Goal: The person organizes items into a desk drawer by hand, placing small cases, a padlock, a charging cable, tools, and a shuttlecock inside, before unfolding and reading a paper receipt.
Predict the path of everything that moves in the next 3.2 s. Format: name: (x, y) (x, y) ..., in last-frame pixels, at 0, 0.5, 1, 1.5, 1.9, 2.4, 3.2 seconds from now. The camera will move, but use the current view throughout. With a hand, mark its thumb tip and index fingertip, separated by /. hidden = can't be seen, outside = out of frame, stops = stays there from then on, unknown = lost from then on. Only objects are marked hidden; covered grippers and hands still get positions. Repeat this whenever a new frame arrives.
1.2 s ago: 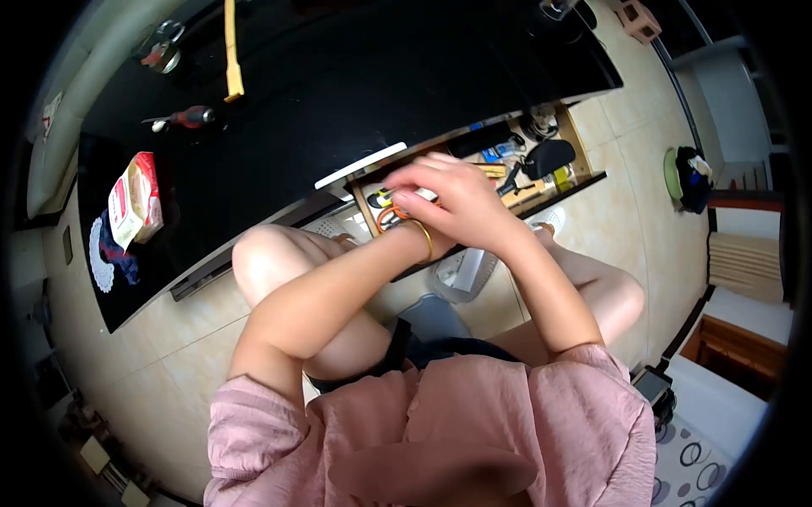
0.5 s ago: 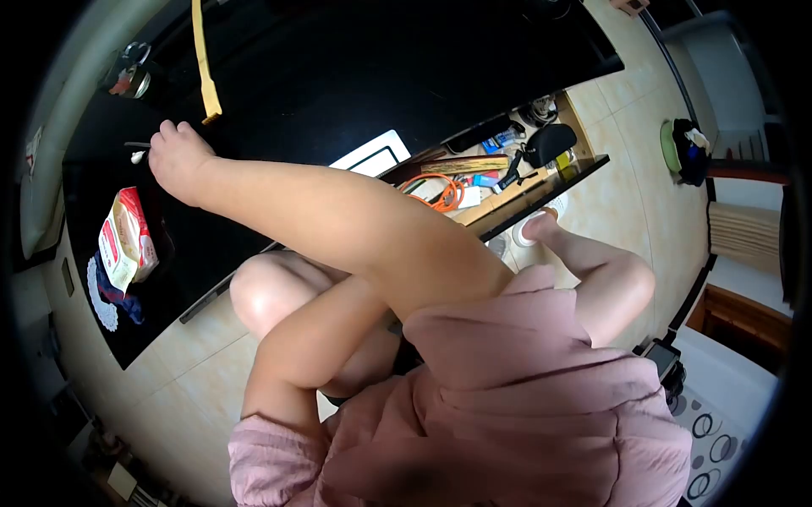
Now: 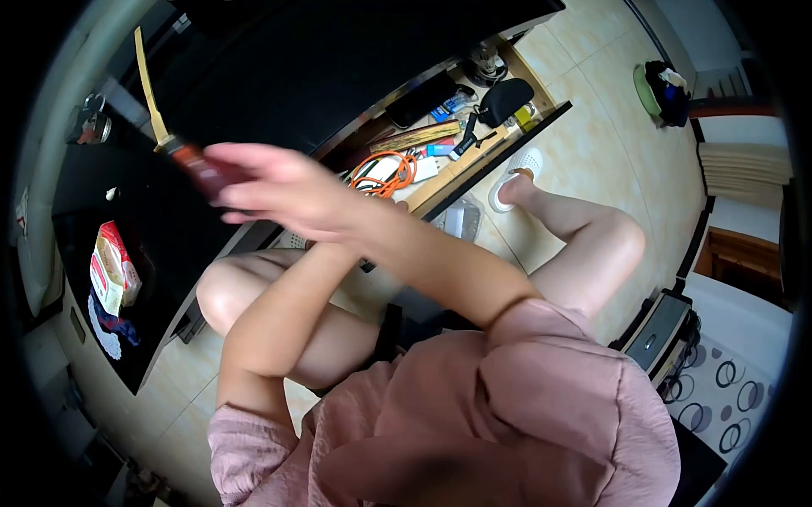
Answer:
knife-like tool with dark red handle: (174, 147) (495, 152) (393, 151) (365, 147) (372, 142) stops
left hand: (400, 224)/(392, 214) (399, 232)/(387, 225) (401, 229)/(388, 224) (398, 230)/(390, 225) (407, 233)/(394, 224) (229, 139)/(225, 122) (100, 235)/(79, 240)
right hand: (231, 196)/(215, 153) (516, 166)/(519, 153) (410, 158)/(406, 143) (382, 140)/(375, 129) (424, 179)/(418, 172) (466, 242)/(459, 236) (459, 257)/(452, 250)

